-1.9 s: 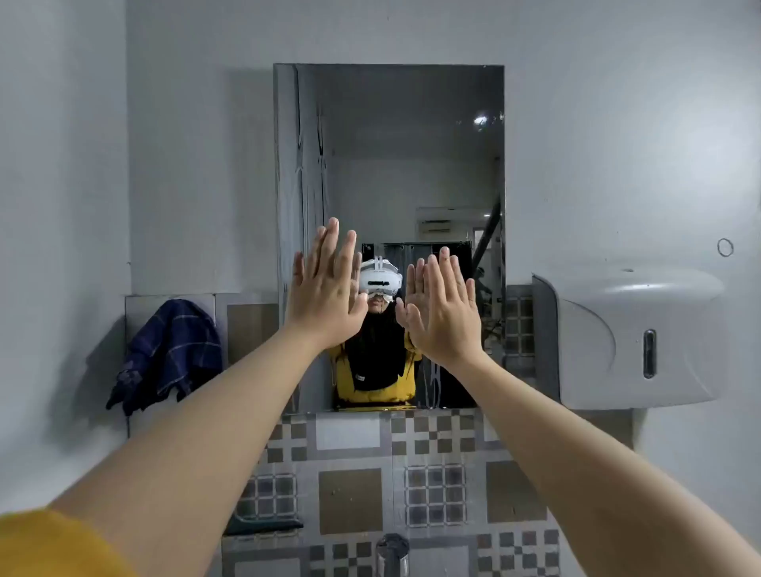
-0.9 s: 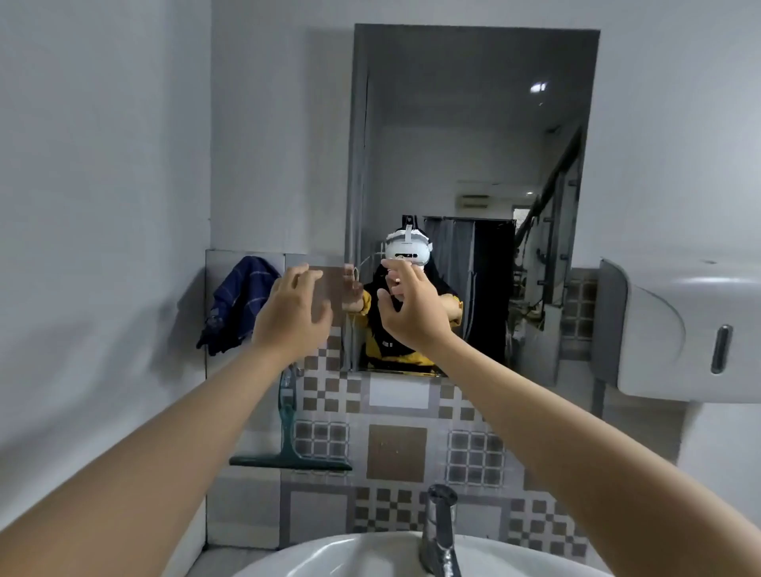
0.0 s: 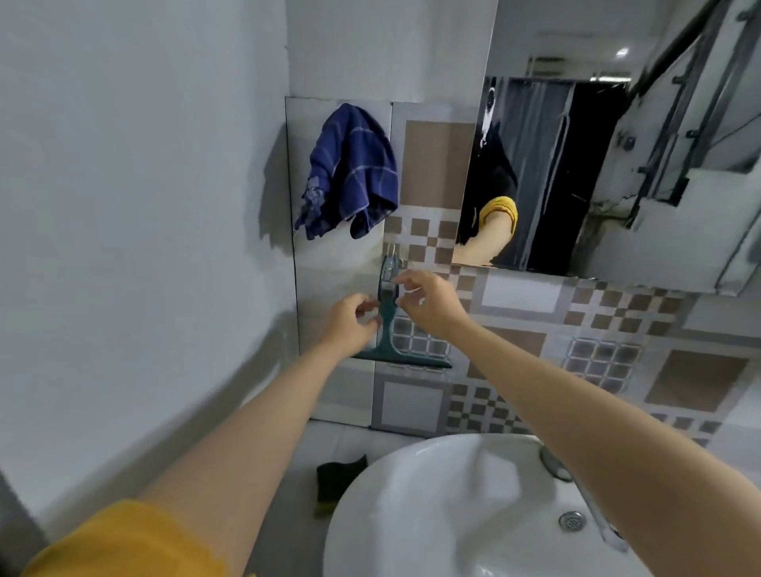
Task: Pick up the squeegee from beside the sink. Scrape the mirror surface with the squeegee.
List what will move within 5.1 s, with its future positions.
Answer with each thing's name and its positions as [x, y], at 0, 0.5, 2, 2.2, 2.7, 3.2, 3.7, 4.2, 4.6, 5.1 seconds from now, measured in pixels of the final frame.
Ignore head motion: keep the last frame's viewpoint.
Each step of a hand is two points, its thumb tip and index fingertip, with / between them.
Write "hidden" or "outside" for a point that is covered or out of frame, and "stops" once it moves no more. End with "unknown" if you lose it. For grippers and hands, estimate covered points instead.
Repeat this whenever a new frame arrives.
teal squeegee: [385, 340] [393, 342] outside outside outside outside outside outside outside outside
left hand: [384, 317]/[379, 306] [389, 327]/[386, 314] [539, 103]/[550, 57] [513, 81]/outside [493, 126]/[510, 21] [485, 131]/[507, 24] [481, 130]/[509, 17] [480, 137]/[480, 40] [464, 136]/[494, 29] [472, 133]/[496, 23]
right hand: [402, 298]/[394, 283] [394, 301]/[392, 281] outside outside outside outside outside outside outside outside

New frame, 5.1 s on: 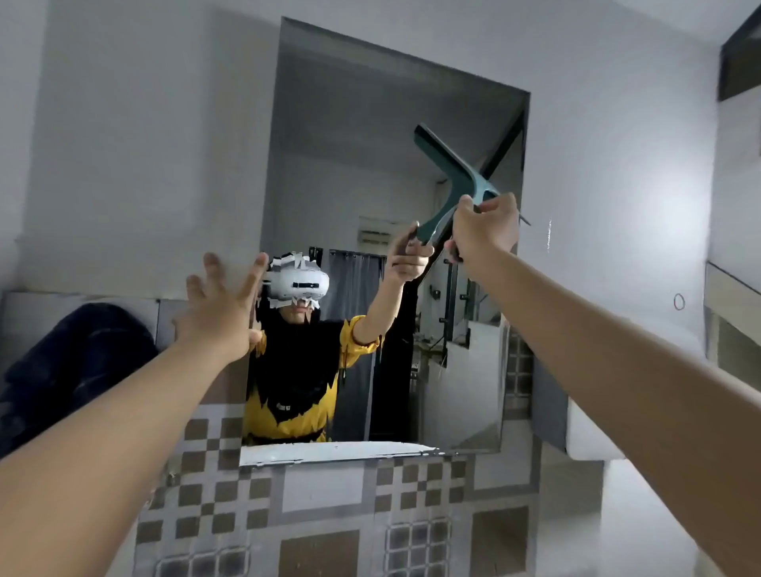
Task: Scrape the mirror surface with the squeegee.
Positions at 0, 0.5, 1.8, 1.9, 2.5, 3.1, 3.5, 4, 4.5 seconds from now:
teal squeegee: [473, 187] [354, 193] [475, 233] [474, 234] [477, 268] [365, 271] [316, 272] [340, 265] [454, 294]
left hand: [253, 328]/[259, 246] [261, 327]/[256, 244] [260, 351]/[261, 264] [260, 351]/[261, 265] [261, 347]/[257, 263] [257, 363]/[251, 285] [256, 414]/[246, 322] stops
right hand: [470, 197]/[481, 207] [341, 218]/[355, 226] [502, 273]/[506, 258] [501, 278]/[505, 263] [472, 301]/[478, 303] [338, 296]/[350, 304] [298, 323]/[315, 317] [371, 313]/[378, 295] [482, 343]/[487, 323]

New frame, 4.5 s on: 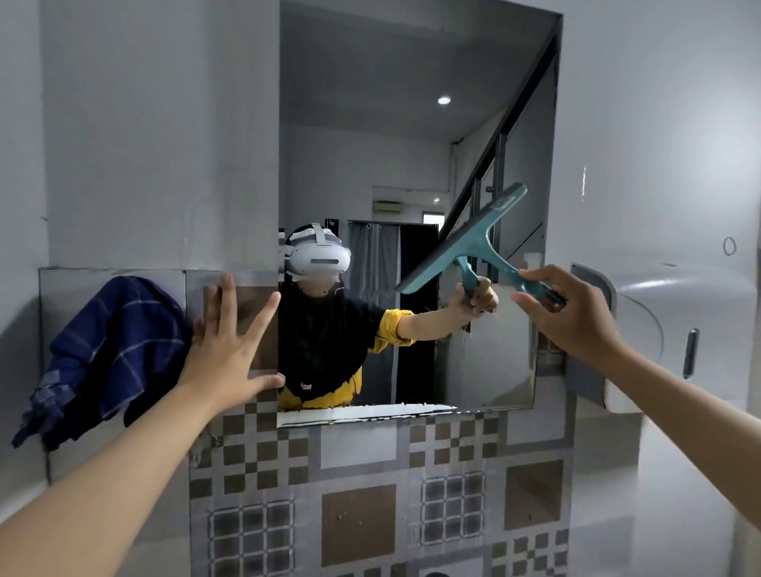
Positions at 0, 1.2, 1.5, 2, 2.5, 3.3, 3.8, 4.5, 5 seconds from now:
teal squeegee: [482, 247] [419, 301] [342, 308] [340, 300] [396, 308] [512, 363] [494, 380] [415, 394] [354, 396]
left hand: [288, 383]/[272, 290] [283, 396]/[270, 320] [285, 420]/[273, 336] [284, 410]/[273, 351] [282, 411]/[272, 353] [282, 415]/[272, 354] [280, 414]/[270, 353] [278, 412]/[269, 351] [259, 433]/[254, 354]
right hand: [513, 297]/[518, 276] [395, 330]/[410, 334] [313, 358]/[335, 355] [362, 362]/[375, 341] [433, 364]/[438, 341] [534, 424]/[543, 415] [493, 427]/[502, 430] [389, 423]/[399, 431] [322, 449]/[336, 449]

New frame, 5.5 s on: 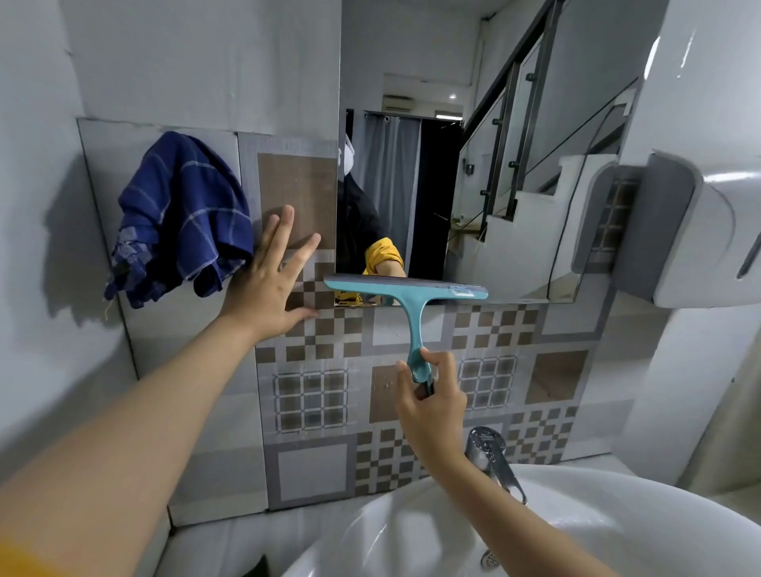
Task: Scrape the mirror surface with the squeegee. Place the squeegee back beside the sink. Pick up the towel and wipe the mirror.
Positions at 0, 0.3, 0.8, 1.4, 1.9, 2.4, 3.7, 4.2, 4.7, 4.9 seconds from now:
teal squeegee: [413, 302] [411, 305] [410, 322] [375, 374] [306, 405] [264, 422] [269, 411] stops
blue plaid towel: [182, 215] [182, 215] [182, 215] [182, 215] [182, 215] [182, 215] [172, 204] [200, 192] [243, 222] [325, 253]
left hand: [317, 312]/[312, 232] [315, 311]/[312, 232] [314, 307]/[312, 230] [408, 368]/[414, 350] [340, 378]/[351, 356] [263, 365]/[257, 337] [189, 212]/[159, 192] [143, 177]/[166, 161] [197, 150]/[209, 119] [293, 175]/[302, 127]
right hand: [398, 368]/[412, 362] [397, 371]/[412, 363] [404, 385]/[416, 379] [421, 415]/[418, 384] [390, 319]/[397, 281] [267, 310]/[276, 276] [185, 140]/[200, 127] [170, 119]/[128, 84] [308, 191]/[293, 109] [385, 220]/[381, 126]

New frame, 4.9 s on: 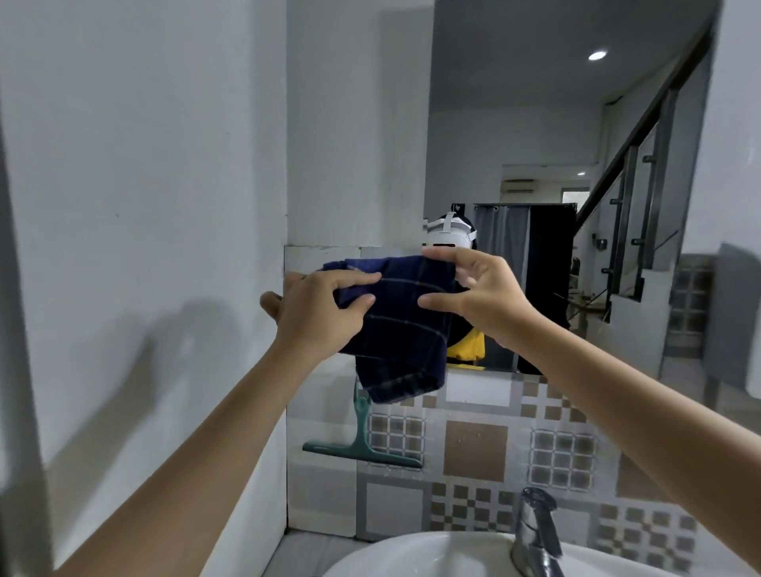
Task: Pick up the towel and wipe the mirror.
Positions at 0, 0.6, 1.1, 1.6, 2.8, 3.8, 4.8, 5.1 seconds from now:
blue plaid towel: [392, 321] [545, 382] [618, 395] [594, 313] [700, 20] [446, 56] [676, 86] [679, 118]
left hand: [372, 283]/[378, 261] [521, 373]/[513, 332] [573, 339]/[589, 304] [567, 245]/[581, 227] [455, 227]/[443, 132] [451, 224]/[442, 133] [453, 224]/[445, 139] [452, 224]/[445, 139]
right hand: [419, 304]/[421, 255] [561, 358]/[557, 302] [699, 375]/[680, 317] [686, 315]/[662, 279] [643, 32]/outside [413, 102]/[401, 56] [619, 108]/[650, 54] [622, 121]/[666, 74]

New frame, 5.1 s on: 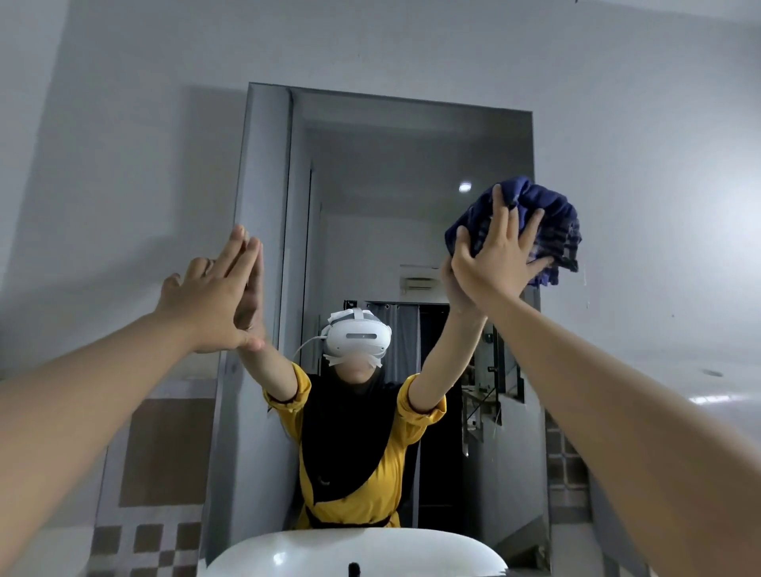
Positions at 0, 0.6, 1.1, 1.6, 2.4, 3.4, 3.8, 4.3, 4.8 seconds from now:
blue plaid towel: [517, 231] [368, 237] [283, 229] [386, 257] [498, 331] [278, 295] [324, 307] [494, 332] [429, 382]
left hand: [270, 344]/[255, 231] [236, 401]/[227, 313] [238, 401]/[229, 312] [235, 400]/[228, 310] [233, 469]/[216, 367] [233, 483]/[214, 372] stops
right hand: [464, 229]/[498, 187] [310, 252]/[333, 203] [238, 275]/[228, 221] [342, 304]/[338, 249] [441, 308]/[487, 280] [220, 325]/[230, 268] [286, 366]/[273, 309] [445, 364]/[457, 313] [368, 394]/[396, 346]

